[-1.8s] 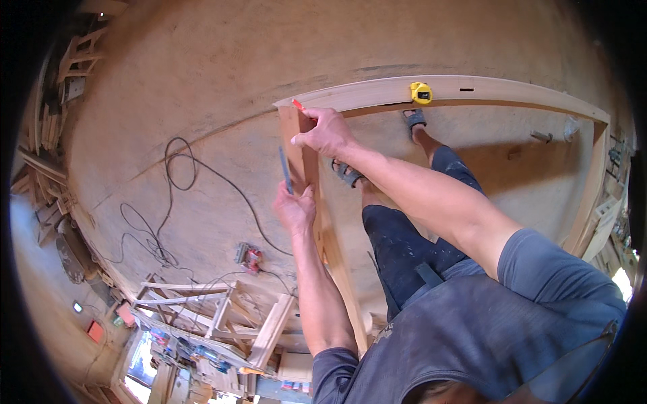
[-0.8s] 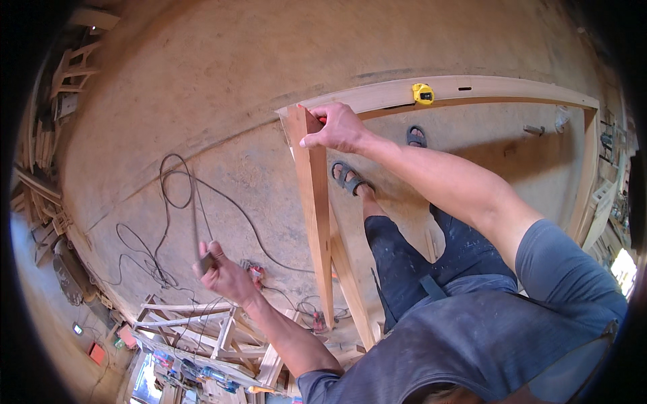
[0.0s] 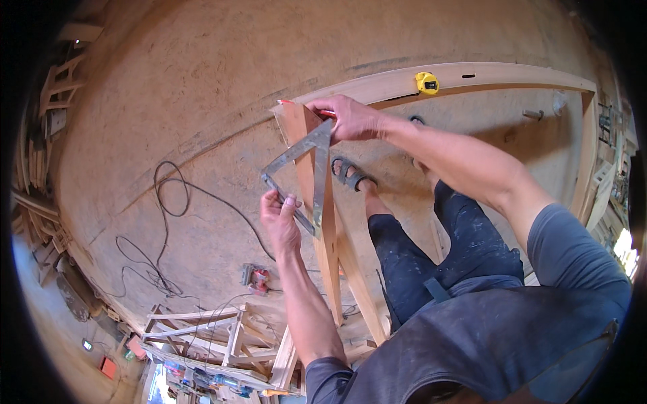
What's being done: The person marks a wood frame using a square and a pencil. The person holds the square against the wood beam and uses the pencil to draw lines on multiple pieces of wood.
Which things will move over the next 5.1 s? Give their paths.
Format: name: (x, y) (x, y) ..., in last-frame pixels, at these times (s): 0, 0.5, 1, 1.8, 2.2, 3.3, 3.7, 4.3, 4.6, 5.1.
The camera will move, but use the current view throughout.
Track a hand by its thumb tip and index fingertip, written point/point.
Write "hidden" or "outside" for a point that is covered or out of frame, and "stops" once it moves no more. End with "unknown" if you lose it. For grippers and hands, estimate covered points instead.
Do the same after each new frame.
metal triangle square: (301, 177) (298, 159) (328, 148) (317, 141) (318, 141) (324, 141) (337, 136) (342, 136) (327, 137) (320, 143)
red pencil: (321, 112) (318, 108) (322, 112) (318, 111) (317, 111) (344, 81) (327, 97) (320, 103) (359, 112) (411, 122)
left hand: (289, 198)/(280, 187) (281, 168)/(272, 155) (293, 141)/(289, 130) (311, 137)/(294, 120) (311, 139)/(294, 121) (312, 138)/(301, 131) (316, 140)/(300, 134) (319, 140)/(301, 140) (315, 142)/(299, 138) (310, 146)/(289, 135)
right hand: (312, 144)/(300, 122) (311, 134)/(298, 119) (325, 133)/(304, 121) (324, 134)/(303, 122) (323, 135)/(304, 123) (340, 99)/(333, 90) (325, 108)/(313, 97) (326, 114)/(315, 107) (383, 134)/(387, 126) (408, 132)/(397, 115)

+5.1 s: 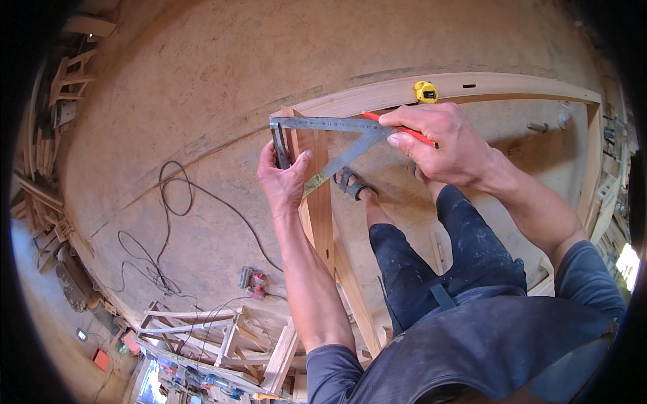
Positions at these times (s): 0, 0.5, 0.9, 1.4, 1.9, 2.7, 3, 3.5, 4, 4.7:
metal triangle square: (318, 148) (328, 148) (343, 157) (362, 210) (316, 149) (315, 58) (317, 83) (271, 150) (259, 318) outside
red pencil: (402, 129) (387, 109) (341, 100) (350, 164) (336, 111) (329, 67) (330, 71) (285, 121) (182, 288) outside
mitred wood beam with mortise: (319, 212) (320, 206) (309, 211) (309, 211) (309, 211) (248, 186) (251, 186) (209, 221) (180, 350) outside
left hand: (308, 152)/(289, 140) (313, 158)/(295, 150) (337, 166)/(336, 165) (351, 217)/(350, 218) (287, 201)/(280, 198) (263, 185)/(248, 188) (269, 194)/(260, 195) (260, 300)/(271, 265) (243, 312)/(260, 299) (279, 338)/(297, 337)
right hand: (399, 139)/(389, 122) (381, 122)/(371, 106) (339, 107)/(328, 103) (352, 176)/(350, 168) (327, 123)/(332, 121) (326, 71)/(331, 64) (327, 83)/(333, 74) (241, 159)/(240, 168) (166, 307)/(190, 299) outside

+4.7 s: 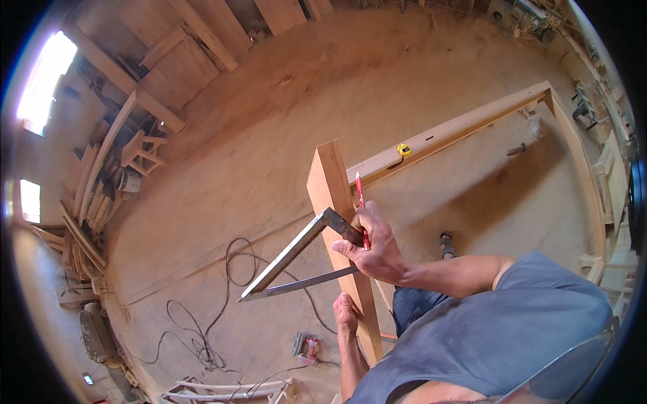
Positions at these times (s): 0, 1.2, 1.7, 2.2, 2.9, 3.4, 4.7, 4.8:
metal triangle square: (308, 261) (412, 167) (505, 85) (538, 84) (534, 139) (555, 154) (545, 103) (545, 104)
red pencil: (362, 210) (445, 131) (521, 96) (554, 100) (546, 147) (561, 156) (577, 141) (576, 141)
mitred wood beam with mortise: (346, 252) (442, 195) (514, 135) (542, 121) (495, 125) (518, 113) stops
mitred wood beam with mortise: (586, 172) (586, 172) (586, 172) (586, 172) (586, 172) (586, 172) (555, 153) (553, 153)
left hand: (342, 294)/(354, 303) (408, 228)/(414, 239) (458, 192)/(457, 209) (498, 157)/(496, 172) (477, 147)/(475, 157) (535, 144)/(526, 140) (549, 103)/(545, 106) (550, 105)/(546, 107)
right hand: (333, 243)/(357, 237) (433, 156)/(437, 151) (516, 102)/(514, 98) (548, 96)/(549, 97) (540, 144)/(543, 147) (559, 159)/(560, 158) (573, 146)/(575, 139) (572, 147)/(573, 140)

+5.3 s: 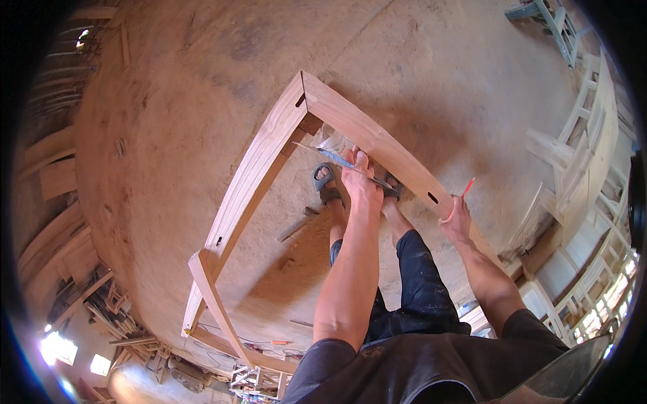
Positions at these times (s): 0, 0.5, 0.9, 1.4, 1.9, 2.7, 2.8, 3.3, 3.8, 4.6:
metal triangle square: (344, 165) (347, 179) (324, 189) (328, 169) (334, 141) (327, 139) (328, 142) (346, 163) (350, 157) (326, 154)
red pencil: (467, 190) (473, 205) (451, 209) (450, 200) (452, 201) (451, 213) (451, 215) (447, 179) (480, 111) (372, 158)
mitred wood beam with mortise: (404, 170) (403, 175) (388, 186) (391, 175) (390, 174) (380, 195) (381, 197) (398, 204) (409, 198) (383, 199)
left hand: (362, 150)/(358, 146) (358, 162)/(348, 157) (340, 180)/(338, 176) (334, 183)/(328, 181) (331, 162)/(332, 163) (340, 151)/(325, 155) (338, 155)/(330, 157) (348, 168)/(341, 169) (350, 163)/(347, 161) (336, 167)/(332, 167)
right hand: (444, 216)/(452, 196) (448, 229)/(457, 209) (439, 240)/(444, 216) (445, 242)/(440, 208) (446, 237)/(440, 207) (437, 244)/(438, 214) (437, 244)/(441, 214) (435, 217)/(436, 173) (464, 156)/(458, 104) (372, 190)/(360, 169)

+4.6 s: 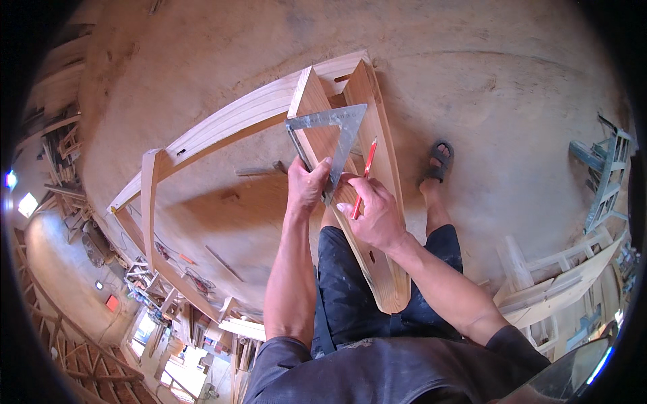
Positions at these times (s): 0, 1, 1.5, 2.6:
metal triangle square: (328, 139) (342, 136) (344, 135) (359, 129)
red pencil: (365, 178) (373, 174) (375, 176) (455, 143)
left hand: (328, 159)/(325, 154) (338, 158)/(325, 146) (340, 157)/(326, 148) (353, 152)/(333, 160)
right hand: (344, 204)/(348, 180) (350, 199)/(356, 178) (352, 199)/(359, 178) (452, 147)/(440, 128)

